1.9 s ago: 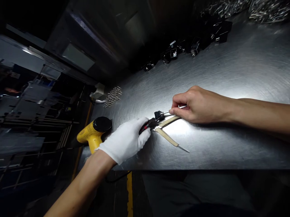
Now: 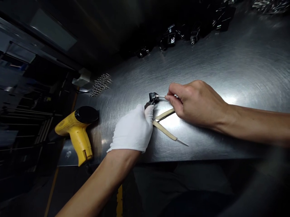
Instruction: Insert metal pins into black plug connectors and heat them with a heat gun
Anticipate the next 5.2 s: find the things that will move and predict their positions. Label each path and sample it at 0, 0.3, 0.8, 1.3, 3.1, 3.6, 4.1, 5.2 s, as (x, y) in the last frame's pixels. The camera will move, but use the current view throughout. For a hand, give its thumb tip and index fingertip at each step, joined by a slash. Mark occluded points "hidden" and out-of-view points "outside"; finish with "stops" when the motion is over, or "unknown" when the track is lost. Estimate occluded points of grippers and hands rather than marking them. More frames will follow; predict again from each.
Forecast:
red and black pliers: (148, 105) (148, 105) (148, 103) (148, 103) hidden hidden (139, 114) (148, 99)
black plug connector: (154, 98) (154, 97) (153, 95) (155, 95) hidden hidden (145, 101) (154, 88)
thin metal rod: (163, 96) (163, 96) (162, 96) (166, 94) hidden hidden (156, 99) (165, 88)
left hand: (151, 106)/(144, 117) (152, 106)/(145, 116) (152, 103)/(146, 113) (151, 106)/(142, 112) unknown

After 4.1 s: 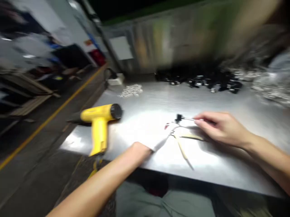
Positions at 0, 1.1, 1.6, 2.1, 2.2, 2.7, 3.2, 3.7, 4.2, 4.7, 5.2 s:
red and black pliers: (169, 125) (177, 116) (175, 117) (166, 123) (166, 121) (169, 116) (171, 116) (178, 119) (175, 122) stops
black plug connector: (179, 118) (186, 110) (184, 112) (181, 117) (182, 119) (181, 118) (181, 119) (185, 119) (186, 119) (183, 117) (184, 116)
thin metal rod: (190, 119) (196, 114) (192, 115) (191, 118) (192, 119) (189, 119) (189, 119) (192, 120) stops
left hand: (176, 124)/(173, 127) (184, 119)/(171, 125) (172, 126)/(167, 126) (168, 131)/(168, 131) (166, 130)/(169, 130) (168, 121)/(169, 125) (170, 122)/(167, 126) (182, 125)/(167, 130) (184, 126)/(172, 132) (179, 124)/(167, 128) (180, 124)/(166, 128)
right hand: (201, 122)/(199, 122) (199, 116)/(197, 119) (197, 117)/(195, 119) (197, 121)/(195, 121) (198, 121)/(195, 121) (197, 121)/(193, 120) (197, 121)/(192, 121) (197, 121)/(192, 122) (202, 121)/(197, 121) (199, 120)/(195, 119) (199, 121)/(197, 124)

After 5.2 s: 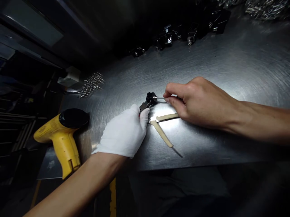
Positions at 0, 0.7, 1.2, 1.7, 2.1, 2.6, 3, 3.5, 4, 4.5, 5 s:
red and black pliers: (144, 107) (143, 105) (142, 103) (142, 107) (137, 113) (130, 102) (137, 101) (145, 102) (146, 108) (147, 108) (143, 105)
black plug connector: (151, 98) (149, 98) (146, 95) (147, 102) (151, 96) (152, 97) (151, 97) (152, 97) (154, 102) (153, 102) (147, 98)
thin metal rod: (161, 98) (155, 99) (155, 101) (155, 102) (162, 94) (162, 94) (161, 96) (162, 95) (163, 101) hidden hidden
left hand: (149, 110)/(138, 120) (146, 110)/(139, 116) (144, 109)/(141, 111) (145, 110)/(140, 109) (134, 126)/(134, 121) (129, 114)/(129, 117) (135, 110)/(132, 114) (149, 105)/(136, 120) (152, 110)/(144, 121) (151, 111)/(145, 119) (146, 108)/(141, 113)
right hand: (169, 99)/(169, 103) (172, 104)/(167, 105) unknown

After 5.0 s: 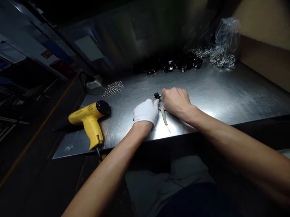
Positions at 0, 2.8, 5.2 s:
red and black pliers: (154, 100) (139, 104) (119, 121)
black plug connector: (157, 96) (141, 99) hidden
left hand: (156, 101)/(151, 107) (142, 109)/(141, 109) (120, 118)/(120, 117)

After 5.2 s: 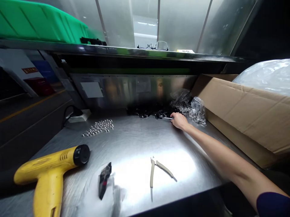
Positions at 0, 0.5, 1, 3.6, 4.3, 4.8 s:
red and black pliers: (105, 180) (144, 175) (145, 195) hidden (50, 210) (59, 203)
black plug connector: hidden (166, 150) (163, 171) hidden (75, 182) (82, 178)
thin metal rod: (168, 118) (166, 140) (160, 152) (161, 147) stops
yellow heat gun: (49, 166) (49, 166) (49, 166) (90, 166) (155, 136) (154, 136)
left hand: (108, 176)/(107, 171) (140, 183)/(142, 174) (147, 201)/(151, 203) unknown
right hand: (169, 119)/(170, 116) (165, 145)/(160, 147) (162, 162)/(156, 165) (83, 203)/(93, 202) (159, 163)/(159, 157) (158, 164)/(160, 155)

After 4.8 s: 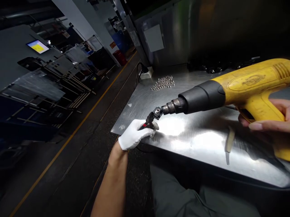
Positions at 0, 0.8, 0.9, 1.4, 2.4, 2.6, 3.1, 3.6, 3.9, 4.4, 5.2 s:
black plug connector: (158, 113) (164, 113) (164, 113) (165, 113) (165, 113) (165, 113) (165, 114) stops
yellow heat gun: (249, 87) (256, 85) stops
right hand: (247, 126)/(244, 117) (257, 122)/(252, 113) (259, 122)/(253, 112) (265, 127)/(255, 111) (265, 128)/(257, 112) (265, 128)/(255, 112) (264, 127)/(254, 112) (266, 129)/(256, 113) (264, 128)/(255, 113) (261, 128)/(252, 113) (261, 129)/(254, 114)

